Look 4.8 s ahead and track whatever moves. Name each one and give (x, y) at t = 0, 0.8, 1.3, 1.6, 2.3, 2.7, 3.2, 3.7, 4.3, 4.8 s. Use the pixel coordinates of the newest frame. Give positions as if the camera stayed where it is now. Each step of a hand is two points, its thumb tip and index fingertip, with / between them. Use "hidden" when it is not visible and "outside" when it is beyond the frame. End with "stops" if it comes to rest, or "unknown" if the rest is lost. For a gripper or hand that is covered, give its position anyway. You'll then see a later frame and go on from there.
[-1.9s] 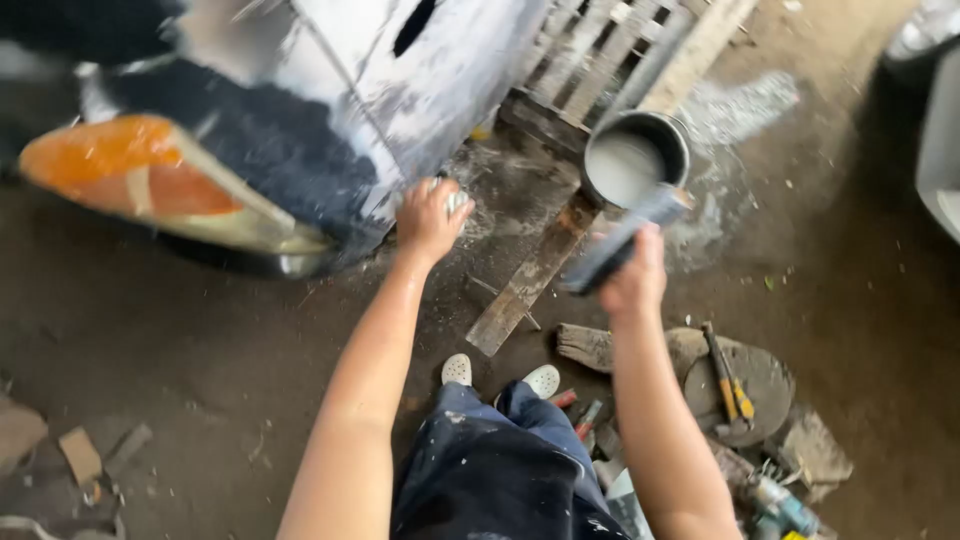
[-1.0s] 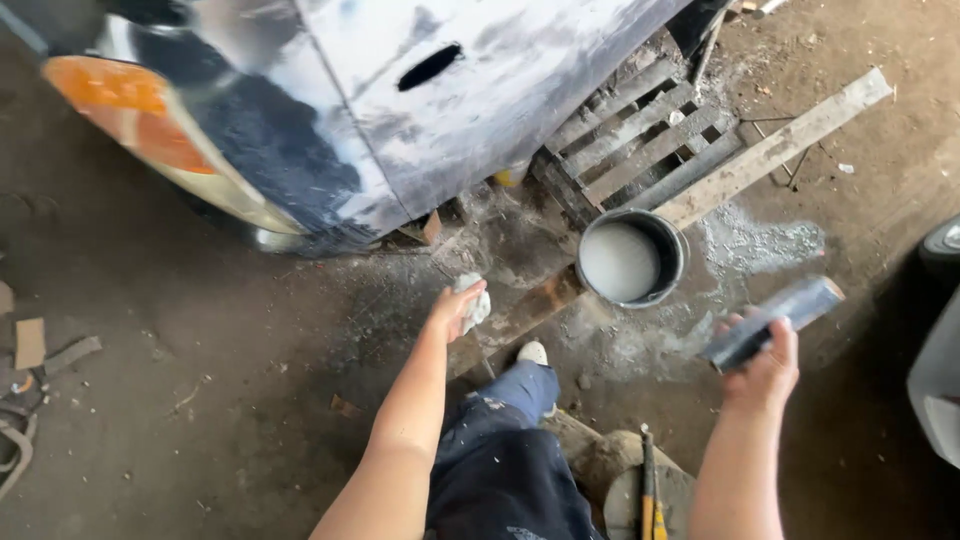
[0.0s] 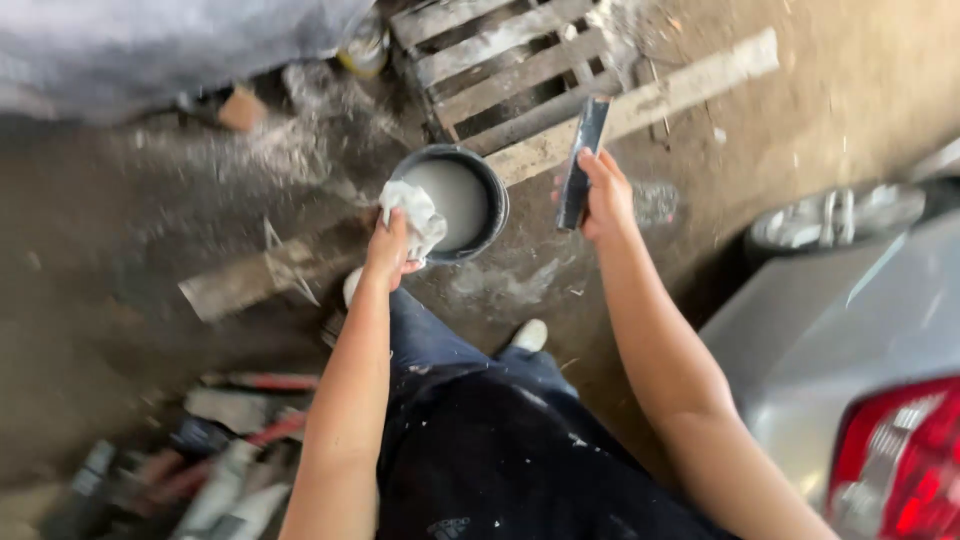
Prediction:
long dark sanding block: (582, 164) (467, 210) (470, 198) (467, 167) (454, 14) (577, 2) outside (532, 29) (546, 37) (485, 175)
off-white rag: (414, 216) (414, 203) (421, 208) (440, 191) outside outside outside outside outside (432, 176)
left hand: (401, 214)/(407, 215) (448, 210)/(416, 195) (428, 207)/(427, 208) (431, 189)/(415, 180) outside outside outside outside outside (411, 172)/(409, 177)
right hand: (583, 160)/(578, 160) (457, 204)/(455, 194) (456, 189)/(450, 180) (430, 183)/(425, 180) (449, 3)/outside outside outside (533, 9)/outside (540, 18)/(529, 3) (468, 165)/(462, 165)

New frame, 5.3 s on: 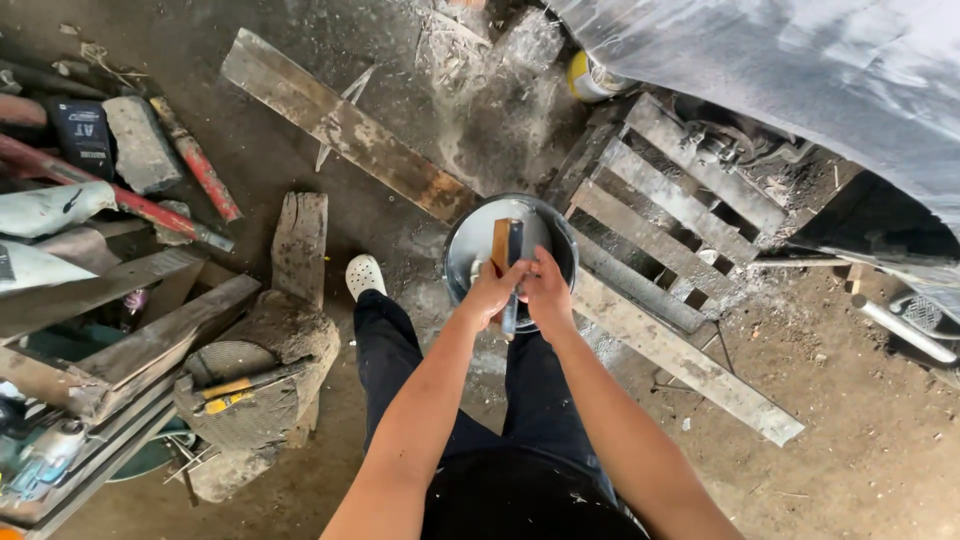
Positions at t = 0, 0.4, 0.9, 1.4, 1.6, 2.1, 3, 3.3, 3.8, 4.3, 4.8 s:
long dark sanding block: (509, 274) (478, 286) (457, 270) (465, 287) (473, 284) (524, 282) (570, 271) (576, 260) (496, 229) outside hidden
off-white rag: (478, 273) (497, 263) (516, 253) (526, 253) (526, 253) (526, 253) (526, 253) (637, 195) (677, 196) outside hidden
black bucket: (510, 262) (510, 262) (510, 262) (510, 262) (516, 258) (626, 230) (657, 204) stops
left hand: (521, 262)/(507, 263) (493, 288)/(474, 282) (463, 264)/(463, 264) (473, 281)/(465, 278) (482, 279)/(479, 280) (530, 276)/(526, 264) (581, 265)/(571, 260) (586, 254)/(578, 251) (505, 211)/(506, 215) outside unknown
right hand: (525, 282)/(541, 248) (488, 291)/(490, 274) (511, 254)/(522, 242) (564, 278)/(594, 268) (558, 279)/(560, 284) (662, 208)/(653, 215) (631, 205)/(667, 167) (622, 211)/(632, 201) (703, 200)/(700, 171) (245, 10)/outside unknown

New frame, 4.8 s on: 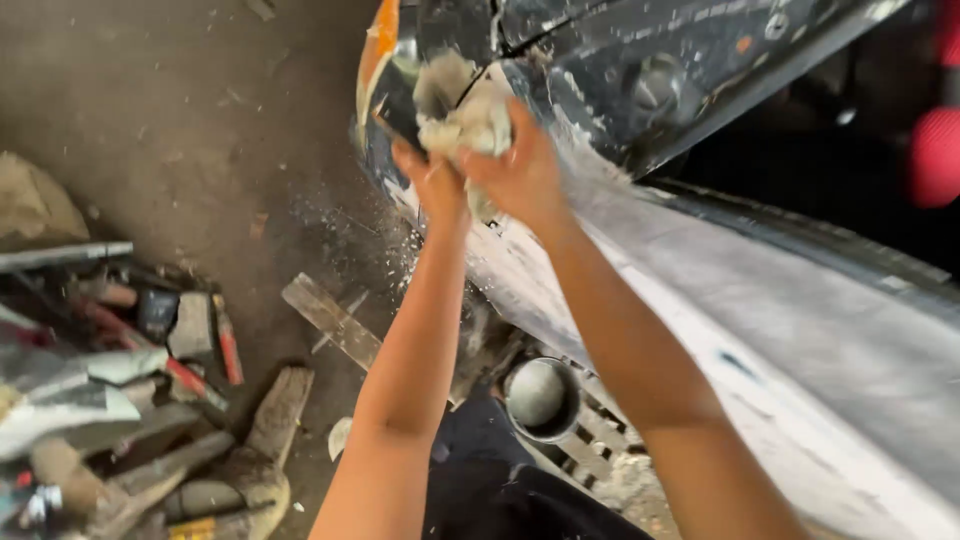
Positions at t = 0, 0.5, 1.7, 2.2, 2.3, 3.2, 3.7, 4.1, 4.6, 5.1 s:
long dark sanding block: (402, 141) (416, 62) (448, 107) (455, 110) (564, 194) (573, 196) (585, 204) (578, 190) (563, 167) (481, 105)
off-white rag: (468, 132) outside (489, 193) (444, 232) (440, 237) (455, 279) (496, 271) (524, 253) (527, 246) (512, 242)
left hand: (435, 139)/(405, 125) (440, 72)/(390, 75) (469, 107)/(416, 108) (466, 108)/(410, 113) (465, 108)/(409, 113) (472, 116)/(412, 122) (605, 213)/(541, 201) (596, 199)/(537, 181) (570, 159)/(507, 149) (485, 101)/(423, 92)
right hand: (464, 152)/(499, 104) (550, 63)/(520, 2) (653, 213)/(612, 197) (650, 210)/(613, 189) (652, 202)/(614, 190) (647, 205)/(610, 183) (647, 197)/(623, 182) (640, 193)/(625, 181) (638, 200)/(617, 183) (645, 205)/(622, 186)

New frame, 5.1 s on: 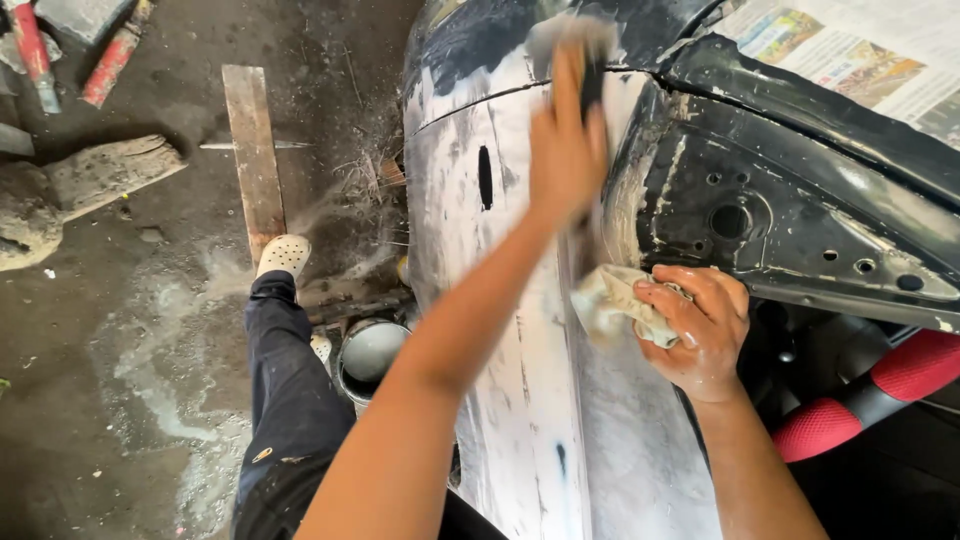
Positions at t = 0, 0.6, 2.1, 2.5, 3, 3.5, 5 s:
long dark sanding block: (590, 108) (580, 108) (584, 34) (557, 52) (588, 95) (585, 74) (574, 21)
off-white rag: (622, 303) (628, 289) (619, 283) (618, 284) (703, 162) (625, 67) (691, 303)
left hand: (595, 108)/(560, 43) (588, 107)/(557, 47) (594, 29)/outside (572, 48)/outside (597, 98)/(561, 26) (601, 90)/(568, 9) (588, 4)/outside
right hand: (637, 316)/(642, 289) (644, 317)/(646, 271) (629, 328)/(631, 283) (630, 320)/(633, 281) (735, 186)/(759, 122) (638, 60)/(638, 56) (661, 299)/(680, 296)

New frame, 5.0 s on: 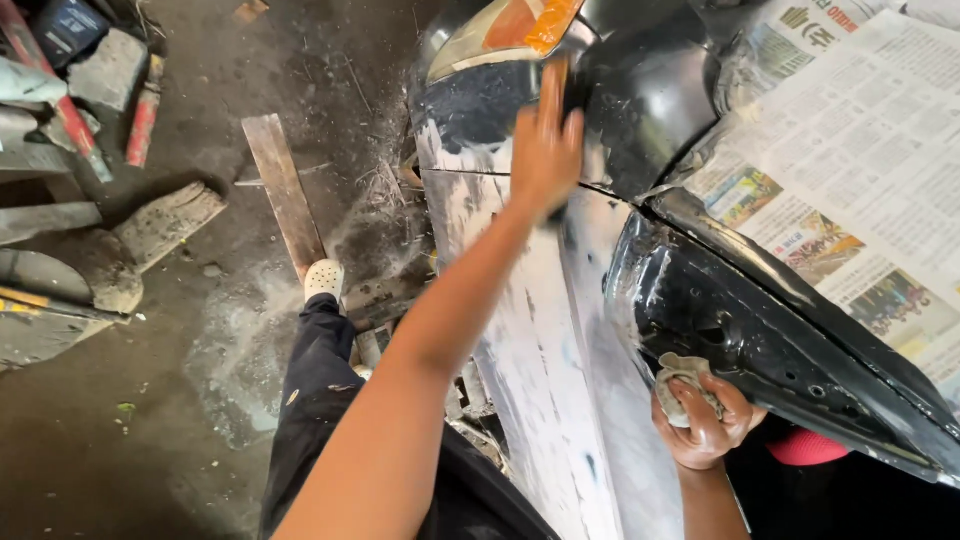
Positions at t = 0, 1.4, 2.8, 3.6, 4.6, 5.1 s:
long dark sanding block: (567, 135) (592, 263) (582, 310) (604, 315) (606, 239) (573, 198)
off-white rag: (684, 388) (687, 382) (683, 364) (686, 381) (682, 379) (673, 375)
left hand: (579, 118)/(549, 61) (575, 208)/(534, 177) (588, 300)/(552, 284) (610, 319)/(591, 286) (611, 234)/(583, 196) (582, 184)/(539, 146)
right hand: (660, 380)/(674, 386) (668, 370)/(684, 382) (664, 358)/(683, 368) (666, 367)/(686, 373) (656, 368)/(677, 374) (655, 368)/(677, 374)

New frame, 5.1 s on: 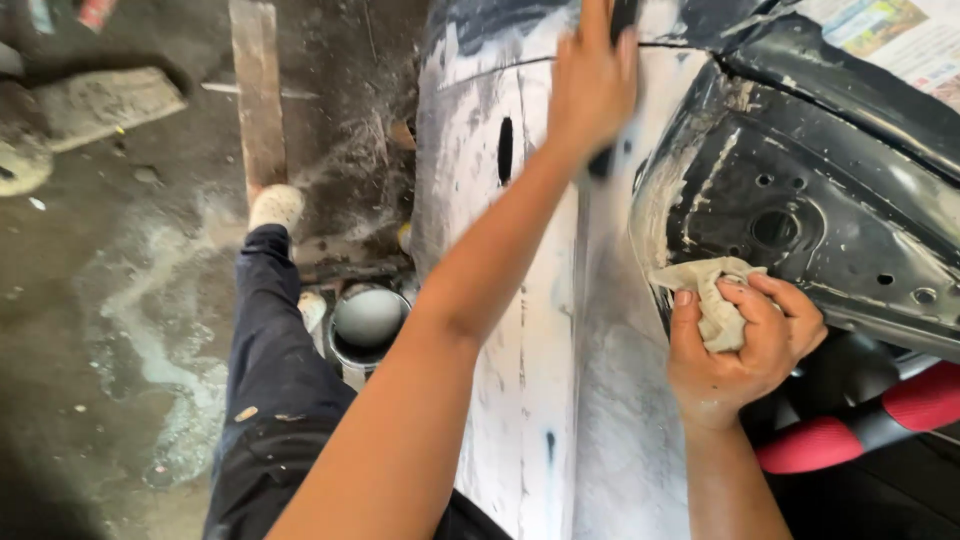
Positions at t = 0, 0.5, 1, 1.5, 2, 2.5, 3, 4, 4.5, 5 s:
long dark sanding block: (614, 83) (616, 68) (621, 117) (627, 157) (611, 305) (614, 403) (610, 364) (605, 266) (598, 233) (612, 226)
off-white rag: (711, 297) (713, 292) (718, 301) (715, 289) (705, 299) (634, 343) (695, 437) (702, 422) (700, 418) (704, 411)
left hand: (631, 60)/(591, 0) (637, 40)/outside (632, 112)/(602, 40) (634, 146)/(612, 81) (609, 324)/(582, 294) (635, 366)/(609, 315) (621, 356)/(593, 309) (619, 238)/(593, 208) (614, 204)/(598, 186) (636, 180)/(621, 178)
right hand: (685, 290)/(719, 291) (688, 287)/(720, 291) (697, 304)/(729, 305) (688, 291)/(724, 288) (693, 319)/(704, 302) (640, 335)/(650, 326) (693, 447)/(726, 449) (698, 425)/(728, 420) stops

